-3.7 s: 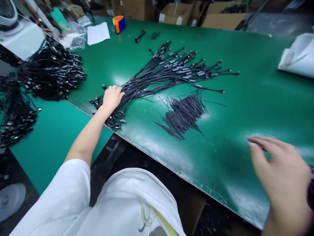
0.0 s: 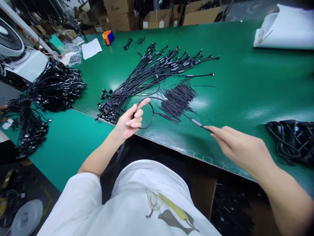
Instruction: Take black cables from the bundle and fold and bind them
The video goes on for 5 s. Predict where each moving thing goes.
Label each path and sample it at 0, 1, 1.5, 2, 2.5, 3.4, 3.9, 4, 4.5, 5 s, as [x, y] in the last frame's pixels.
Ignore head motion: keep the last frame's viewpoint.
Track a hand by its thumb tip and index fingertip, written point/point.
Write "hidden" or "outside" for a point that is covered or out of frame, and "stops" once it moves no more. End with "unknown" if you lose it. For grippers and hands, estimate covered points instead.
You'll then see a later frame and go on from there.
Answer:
black cable: [152, 111] [171, 131] [170, 138] [175, 145] [178, 146] [186, 147] [183, 140] [182, 138] [186, 134] [172, 126]
left hand: [138, 103]/[146, 100] [167, 125]/[163, 135] [176, 152]/[169, 150] [179, 162]/[176, 164] [180, 146]/[182, 160] [184, 154]/[187, 164] [190, 147]/[186, 155] [187, 141]/[185, 150] [180, 135]/[176, 147] [175, 126]/[174, 135]
right hand: [212, 136]/[202, 132] [178, 124]/[174, 123] [180, 124]/[172, 126] [195, 133]/[169, 134] [193, 125]/[180, 135] [211, 120]/[190, 137] [203, 118]/[188, 131] [204, 115]/[189, 130] [205, 123]/[188, 128] [210, 117]/[208, 117]

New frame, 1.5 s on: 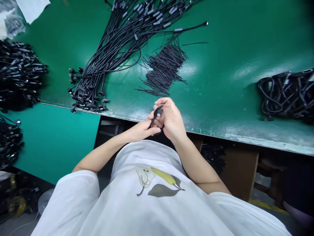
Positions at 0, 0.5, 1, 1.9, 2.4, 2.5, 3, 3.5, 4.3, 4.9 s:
black cable: [157, 118] [162, 125] [166, 126] [174, 125] [170, 118] [169, 116] [174, 110] [158, 104] [159, 120] [153, 133]
left hand: [164, 132]/[157, 131] [168, 142]/[165, 143] [167, 127]/[171, 138] [172, 133]/[176, 141] [178, 124]/[174, 132] [175, 119]/[173, 128] [168, 112]/[164, 125] [161, 103]/[161, 113] [163, 116]/[159, 124] [168, 128]/[160, 132]
right hand: [166, 100]/[157, 104] [182, 111]/[155, 115] [180, 100]/[167, 113] [201, 90]/[178, 113] [192, 89]/[175, 107] [194, 84]/[177, 105] [194, 95]/[176, 103] [199, 84]/[198, 85] [161, 122]/[163, 121] [160, 133]/[163, 131]

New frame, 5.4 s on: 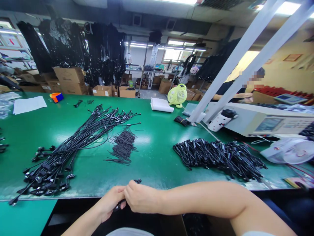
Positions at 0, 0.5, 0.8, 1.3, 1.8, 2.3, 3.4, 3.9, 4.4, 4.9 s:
black cable: [122, 201] [125, 190] [130, 165] [125, 190] [135, 178] [131, 169] [136, 172] hidden hidden hidden
black twist tie: hidden hidden [129, 168] [125, 186] [130, 179] [133, 174] [138, 173] hidden hidden hidden
left hand: [133, 192]/[127, 201] [129, 183]/[131, 188] [127, 168]/[131, 166] [127, 178]/[132, 184] [134, 179]/[139, 182] [138, 191]/[139, 192] [133, 174]/[134, 165] [113, 175]/[115, 169] [64, 150]/[66, 150] [23, 140]/[30, 141]
right hand: [129, 199]/[131, 196] [130, 189]/[130, 192] [129, 170]/[130, 178] [128, 181]/[134, 190] [132, 176]/[137, 184] [133, 172]/[135, 178] [139, 173]/[141, 183] unknown

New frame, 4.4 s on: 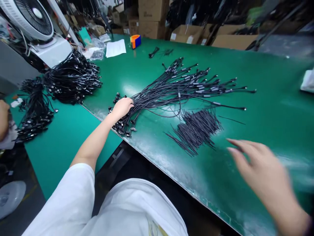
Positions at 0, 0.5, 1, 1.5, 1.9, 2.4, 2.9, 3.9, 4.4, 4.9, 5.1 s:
black cable: hidden [153, 64] [156, 22] [154, 152] [160, 138] [169, 141] [181, 172] [188, 182] [195, 196] [191, 199] [186, 181]
left hand: [132, 104]/[133, 104] [109, 85]/[112, 87] [71, 115]/[79, 119] [147, 158]/[154, 158] [135, 128]/[142, 135] [147, 135]/[156, 133] [183, 175]/[177, 177] [184, 183]/[172, 189] [193, 200]/[187, 209] [199, 202]/[184, 207] [194, 191]/[177, 193]

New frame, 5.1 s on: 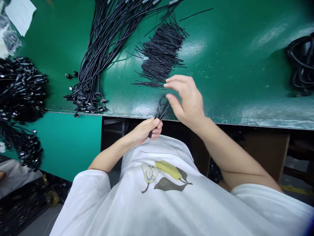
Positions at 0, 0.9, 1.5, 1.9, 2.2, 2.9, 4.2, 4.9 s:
black cable: [159, 115] [164, 129] [164, 109] [151, 90] [159, 95] [161, 109] [157, 116] [153, 127]
black twist tie: hidden hidden hidden [181, 68] [172, 99] hidden [156, 115] [154, 123]
left hand: [165, 118]/[158, 128] [169, 124]/[173, 133] [165, 109]/[162, 118] [153, 96]/[152, 105] [157, 101]/[163, 98] [157, 118]/[160, 121] [157, 132]/[164, 134] [149, 125]/[161, 121]
right hand: [160, 103]/[157, 100] [170, 121]/[177, 124] [168, 110]/[166, 105] [184, 70]/[187, 71] [176, 98]/[173, 97] [157, 122]/[157, 119] [154, 112]/[164, 119] [157, 117]/[161, 122]

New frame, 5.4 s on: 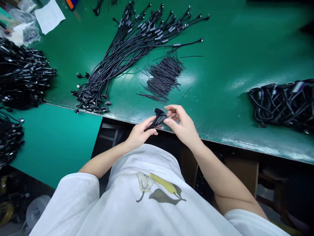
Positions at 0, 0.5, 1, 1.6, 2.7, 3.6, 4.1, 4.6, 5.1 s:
black cable: [157, 121] [156, 134] [157, 133] [161, 120] [160, 125] [154, 121] [153, 117] [152, 112] [157, 121]
black twist tie: [156, 122] [155, 134] [157, 134] [160, 123] [159, 126] [154, 124] [154, 122] [157, 119] [161, 121]
left hand: [159, 131]/[158, 117] [159, 126]/[165, 137] [160, 124]/[169, 134] [164, 123]/[167, 124] [161, 150]/[154, 136] [155, 125]/[156, 127] [153, 119]/[152, 126] [152, 112]/[155, 119] [158, 118]/[158, 127]
right hand: [162, 119]/[160, 115] [167, 126]/[162, 125] [168, 124]/[163, 128] [159, 118]/[165, 103] [168, 105]/[164, 108] [157, 114]/[157, 110] [154, 120]/[158, 124] [160, 119]/[160, 121] [164, 121]/[162, 121]

